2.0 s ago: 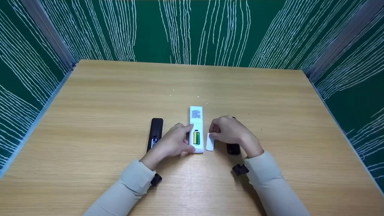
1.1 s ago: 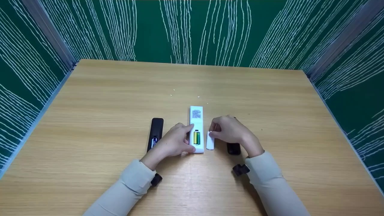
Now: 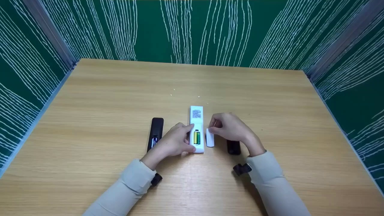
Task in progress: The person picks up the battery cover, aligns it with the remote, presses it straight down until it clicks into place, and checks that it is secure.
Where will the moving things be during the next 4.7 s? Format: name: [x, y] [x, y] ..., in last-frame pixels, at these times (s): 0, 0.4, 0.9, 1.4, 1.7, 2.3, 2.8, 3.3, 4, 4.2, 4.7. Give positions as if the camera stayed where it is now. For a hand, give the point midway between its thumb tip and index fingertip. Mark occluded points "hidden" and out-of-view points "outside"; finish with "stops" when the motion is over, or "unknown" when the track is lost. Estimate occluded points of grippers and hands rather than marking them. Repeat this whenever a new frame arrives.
white battery cover: [210, 138] [210, 136] [209, 135] [205, 130] [202, 131] [198, 135] stops
right hand: [218, 129] [218, 127] [218, 124] [215, 120] [212, 121] [209, 124] [208, 126] stops

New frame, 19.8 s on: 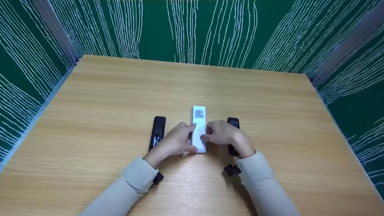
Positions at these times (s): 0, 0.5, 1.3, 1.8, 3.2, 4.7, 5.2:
left hand: [203, 135] [203, 135] [202, 132] [197, 121] [163, 107] [162, 126] [161, 131]
right hand: [213, 137] [213, 134] [214, 130] [213, 125] [200, 114] [178, 117] [177, 120]

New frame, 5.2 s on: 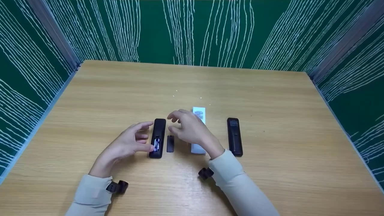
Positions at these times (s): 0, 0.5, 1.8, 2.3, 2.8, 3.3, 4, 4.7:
right hand: [176, 122] [176, 125] [177, 133] [178, 135] [178, 135] [178, 136] [179, 135] [177, 133]

